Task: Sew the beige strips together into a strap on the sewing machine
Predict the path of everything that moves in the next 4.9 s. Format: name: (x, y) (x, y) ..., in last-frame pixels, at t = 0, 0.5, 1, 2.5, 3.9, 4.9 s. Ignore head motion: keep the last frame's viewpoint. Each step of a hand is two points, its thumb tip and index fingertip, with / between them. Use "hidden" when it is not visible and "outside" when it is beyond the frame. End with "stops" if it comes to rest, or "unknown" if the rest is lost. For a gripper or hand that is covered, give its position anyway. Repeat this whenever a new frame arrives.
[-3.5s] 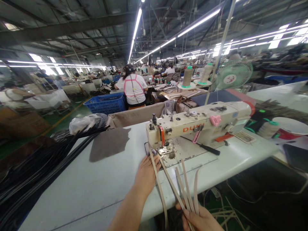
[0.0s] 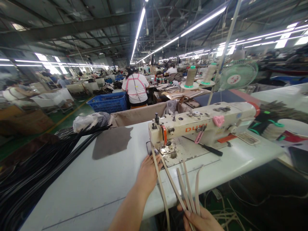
bunch of beige strips: (190, 204) (190, 205) (190, 205) (189, 204) (195, 190) (176, 182)
right hand: (185, 207)/(178, 209) (185, 207)/(178, 209) (184, 207)/(178, 209) (184, 207)/(177, 210) (188, 187)/(183, 183) (168, 176)/(168, 168)

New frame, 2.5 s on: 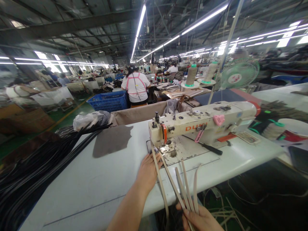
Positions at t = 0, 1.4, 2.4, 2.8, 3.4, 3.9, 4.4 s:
bunch of beige strips: (189, 202) (194, 188) (175, 181) (172, 177) (177, 187) (182, 196) (184, 200)
right hand: (183, 205)/(177, 207) (188, 186)/(182, 182) (168, 175)/(168, 167) (165, 173)/(165, 164) (170, 180)/(170, 181) (174, 190)/(172, 193) (177, 195)/(174, 199)

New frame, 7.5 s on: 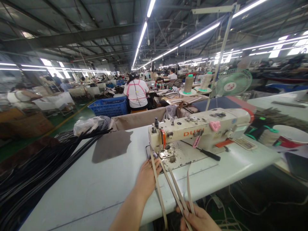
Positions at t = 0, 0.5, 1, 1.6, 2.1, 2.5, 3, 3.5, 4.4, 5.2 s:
bunch of beige strips: (191, 199) (204, 192) (217, 172) (213, 166) (235, 185) (204, 201) (193, 199) (183, 196) (180, 193) (174, 189)

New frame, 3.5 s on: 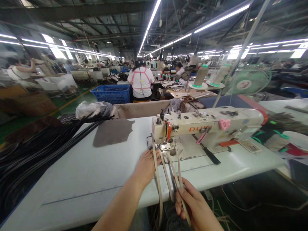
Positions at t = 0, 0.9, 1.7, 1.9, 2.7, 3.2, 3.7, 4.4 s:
bunch of beige strips: (181, 189) (179, 185) (172, 181) (171, 179) (173, 183) (175, 190) (175, 195) (178, 209)
right hand: (178, 185)/(174, 179) (174, 181)/(174, 172) (167, 176)/(167, 167) (166, 174)/(165, 167) (168, 177)/(167, 177) (171, 187)/(169, 191) (173, 193)/(168, 192) (175, 209)/(171, 206)

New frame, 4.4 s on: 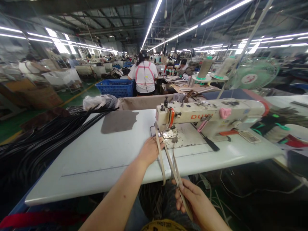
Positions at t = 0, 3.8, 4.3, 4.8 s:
bunch of beige strips: (179, 183) hidden hidden (187, 168)

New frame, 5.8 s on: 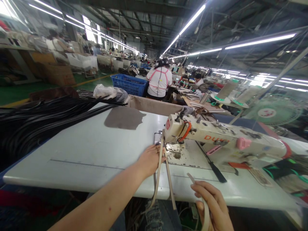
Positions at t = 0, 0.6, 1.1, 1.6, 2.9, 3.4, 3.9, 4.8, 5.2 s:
bunch of beige strips: (204, 205) (179, 200) (176, 190) (174, 187) hidden hidden hidden hidden hidden
beige sewn strap: (159, 172) (158, 171) (158, 170) (158, 170) (157, 170) (156, 172) (150, 168) stops
left hand: (166, 156)/(167, 151) (165, 156)/(167, 151) (165, 156)/(167, 151) (165, 157)/(167, 151) (165, 156)/(167, 152) (164, 157)/(166, 153) (160, 157)/(162, 151) stops
right hand: (197, 199)/(191, 187) (183, 197)/(173, 186) (178, 186)/(170, 176) (176, 178)/(168, 170) (183, 180)/(178, 171) (197, 223)/(189, 202) outside outside outside

